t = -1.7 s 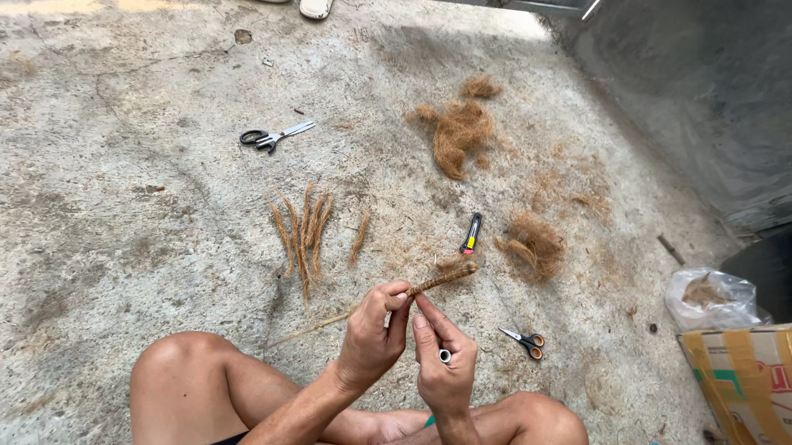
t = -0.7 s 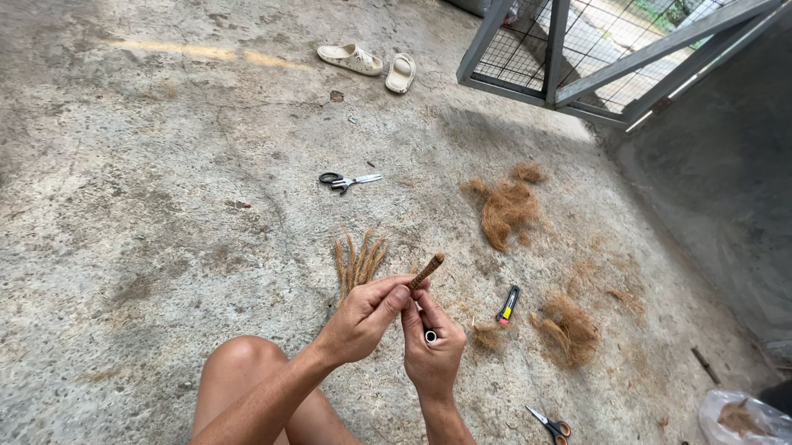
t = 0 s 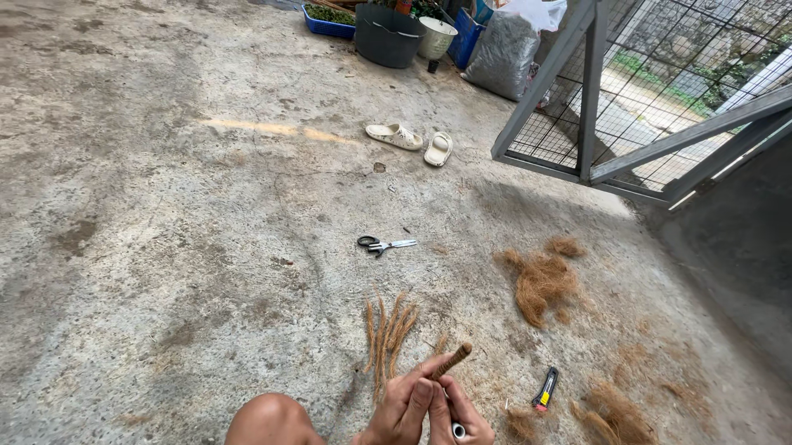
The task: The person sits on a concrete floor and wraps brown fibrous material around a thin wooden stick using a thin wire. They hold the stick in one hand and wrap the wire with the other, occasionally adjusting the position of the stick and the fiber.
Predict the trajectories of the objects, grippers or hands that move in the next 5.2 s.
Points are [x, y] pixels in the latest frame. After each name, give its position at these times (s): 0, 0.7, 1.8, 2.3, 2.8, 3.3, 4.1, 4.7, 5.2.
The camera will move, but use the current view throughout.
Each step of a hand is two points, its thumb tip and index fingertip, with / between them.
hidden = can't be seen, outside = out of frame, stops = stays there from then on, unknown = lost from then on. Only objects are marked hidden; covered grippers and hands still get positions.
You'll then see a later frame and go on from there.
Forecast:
thin wooden stick wrapped with brown fiber: [437, 372] [450, 395] [450, 399] [391, 388] [398, 421] [374, 426] [392, 391] [350, 382] [379, 422]
small spool of thin dark wire: [458, 429] [474, 444] outside outside outside outside outside outside outside
left hand: [427, 380]/[446, 356] [447, 410]/[452, 398] [511, 416]/[512, 406] [474, 428]/[479, 422] outside [468, 415]/[457, 419] [450, 388]/[439, 391] [438, 385]/[434, 385] outside
right hand: [435, 386]/[445, 376] [450, 409]/[447, 403] [517, 433]/[504, 423] outside/[511, 444] outside outside outside outside [562, 439]/[561, 428]

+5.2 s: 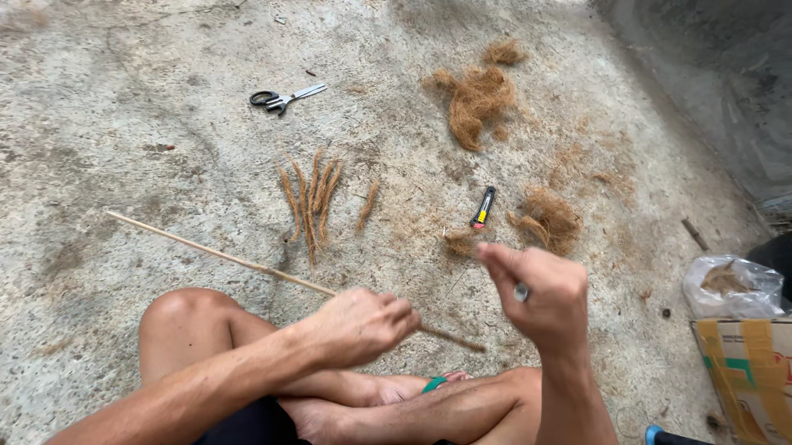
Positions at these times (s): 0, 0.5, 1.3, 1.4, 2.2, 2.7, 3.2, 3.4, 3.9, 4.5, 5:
thin wooden stick wrapped with brown fiber: [303, 283] [281, 268] [306, 294] [298, 287] [304, 293] [281, 284] [311, 305] [350, 280] [422, 229] [417, 233] [421, 243]
small spool of thin dark wire: [521, 293] [413, 365] [461, 292] [432, 324] [481, 275] [415, 380] [481, 296] [463, 316] [463, 315] [456, 282] [469, 292]
left hand: [399, 333]/[407, 317] [391, 253]/[385, 246] [404, 326]/[404, 315] [395, 306]/[398, 294] [403, 332]/[411, 313] [374, 288]/[383, 275] [401, 346]/[410, 327] [415, 293]/[423, 279] [424, 240]/[425, 218] [417, 250]/[423, 234] [422, 258]/[422, 245]
right hand: [483, 255]/[481, 245] [383, 339]/[379, 331] [429, 275]/[424, 277] [405, 310]/[402, 322] [444, 258]/[441, 253] [385, 349]/[389, 338] [440, 284]/[436, 276] [438, 297]/[425, 293] [438, 273]/[449, 258] [437, 251]/[431, 251] [441, 260]/[441, 236]

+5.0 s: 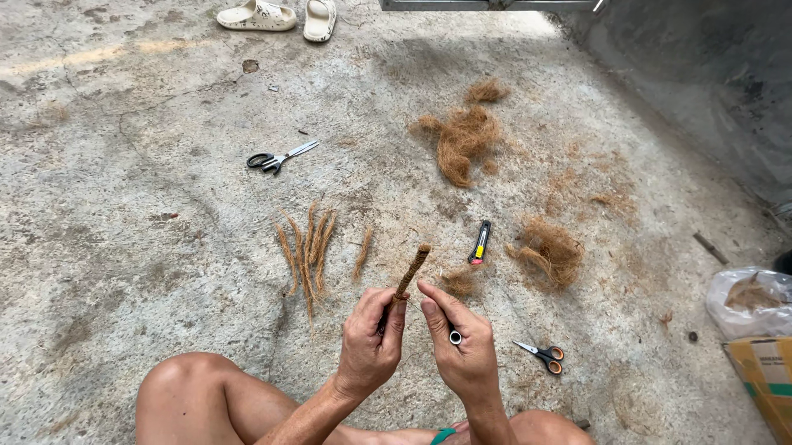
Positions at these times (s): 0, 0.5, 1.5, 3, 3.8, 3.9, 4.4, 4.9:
thin wooden stick wrapped with brown fiber: [401, 290] [414, 310] [412, 323] [424, 337] [421, 329] [423, 333] [426, 323] [427, 321]
small spool of thin dark wire: [454, 336] [452, 350] [452, 363] [478, 364] [474, 361] stops
left hand: [403, 306]/[402, 293] [414, 326]/[410, 303] [411, 343]/[425, 308] [412, 343]/[415, 340] [410, 327]/[403, 310] [405, 332]/[393, 327] [423, 334]/[415, 318] [422, 331]/[421, 308]
right hand: [423, 306]/[422, 282] [412, 324]/[416, 308] [414, 334]/[416, 324] [435, 337]/[438, 328] [437, 331]/[439, 322] [436, 329]/[440, 327] [434, 326]/[438, 321] [438, 322]/[444, 317]

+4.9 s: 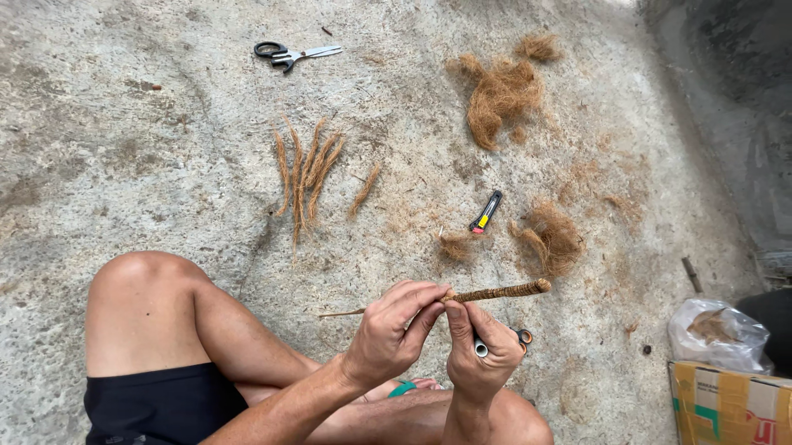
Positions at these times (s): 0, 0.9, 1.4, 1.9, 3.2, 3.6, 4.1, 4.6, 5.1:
thin wooden stick wrapped with brown fiber: [443, 299] [437, 280] [441, 286] [440, 294] [318, 236] [326, 283] [364, 276] [351, 267] [284, 278]
small spool of thin dark wire: [480, 347] [483, 334] [483, 329] [483, 329] [476, 346] [473, 353] [436, 367] [412, 369] [396, 411]
left hand: [439, 310]/[445, 286] [435, 286]/[442, 283] [438, 292]/[443, 292] [446, 310]/[449, 298] [419, 306]/[417, 299] [410, 353]/[410, 349] [411, 275]/[405, 293] [394, 254]/[390, 278] [382, 258]/[379, 271]
right hand: [453, 302]/[460, 298] [455, 292]/[457, 291] [466, 297]/[455, 307] [460, 299]/[452, 304] [450, 318]/[465, 326] [444, 341]/[440, 352] [472, 345]/[450, 328] [426, 349]/[413, 366] [376, 377]/[391, 408]

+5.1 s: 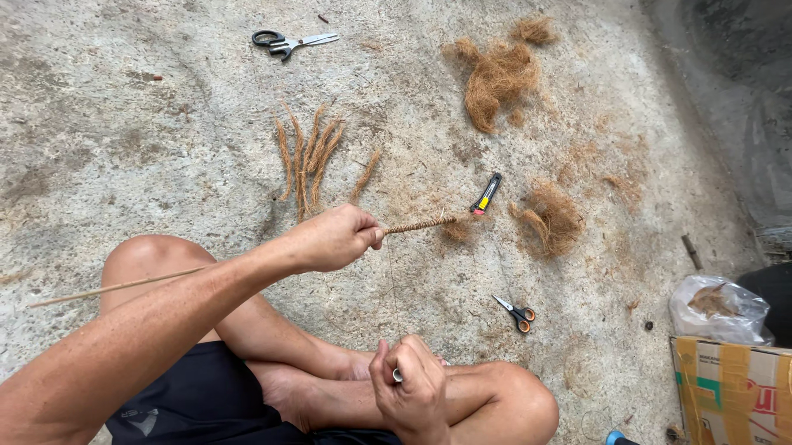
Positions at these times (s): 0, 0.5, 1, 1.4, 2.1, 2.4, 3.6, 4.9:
thin wooden stick wrapped with brown fiber: [285, 253] [289, 265] [283, 259] [274, 259] [261, 269] [259, 263] [443, 231] [448, 262]
small spool of thin dark wire: [398, 375] [476, 322] [398, 344] [415, 358] [382, 354] [389, 356] [527, 310] [492, 284]
left hand: [381, 232]/[378, 245] [373, 302]/[388, 302] [402, 259]/[386, 267] [372, 272]/[375, 269] [365, 265]/[362, 265] [361, 285]/[365, 277] [433, 223]/[446, 226] [441, 255]/[448, 262]
right hand: [378, 344]/[394, 372] [444, 289]/[475, 313] [402, 310]/[405, 341] [401, 328]/[417, 346] [358, 332]/[366, 357] [373, 338]/[391, 351] [497, 267]/[508, 300] [459, 265]/[457, 252]

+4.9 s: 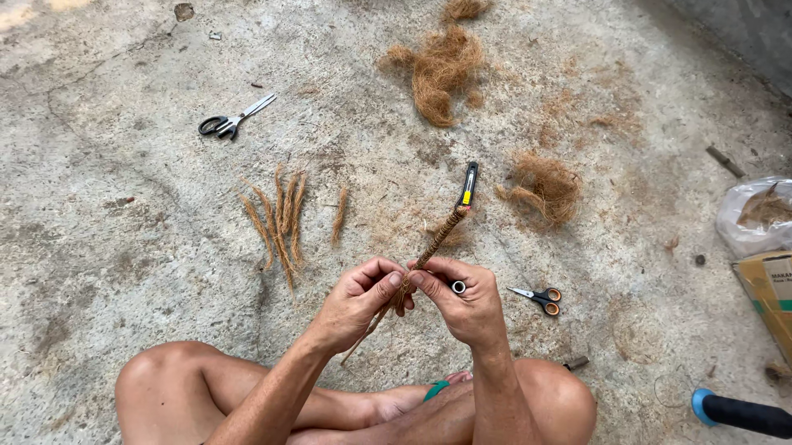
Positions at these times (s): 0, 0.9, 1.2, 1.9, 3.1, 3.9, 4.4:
thin wooden stick wrapped with brown fiber: [407, 279] [402, 287] [403, 281] [376, 252] [251, 327] [207, 334] [247, 366]
small spool of thin dark wire: [457, 287] [452, 294] [449, 294] [467, 315] [454, 369] outside [422, 309]
left hand: [396, 276]/[410, 279] [388, 279]/[411, 290] [390, 287]/[408, 304] [381, 251]/[389, 267] [368, 354]/[353, 344] [319, 302]/[322, 298] [344, 397]/[342, 385]
right hand: [417, 280]/[413, 266] [409, 288]/[406, 273] [406, 287]/[401, 274] [455, 295]/[433, 311] [404, 324]/[437, 355] [341, 424]/[353, 428] [385, 309]/[410, 326]

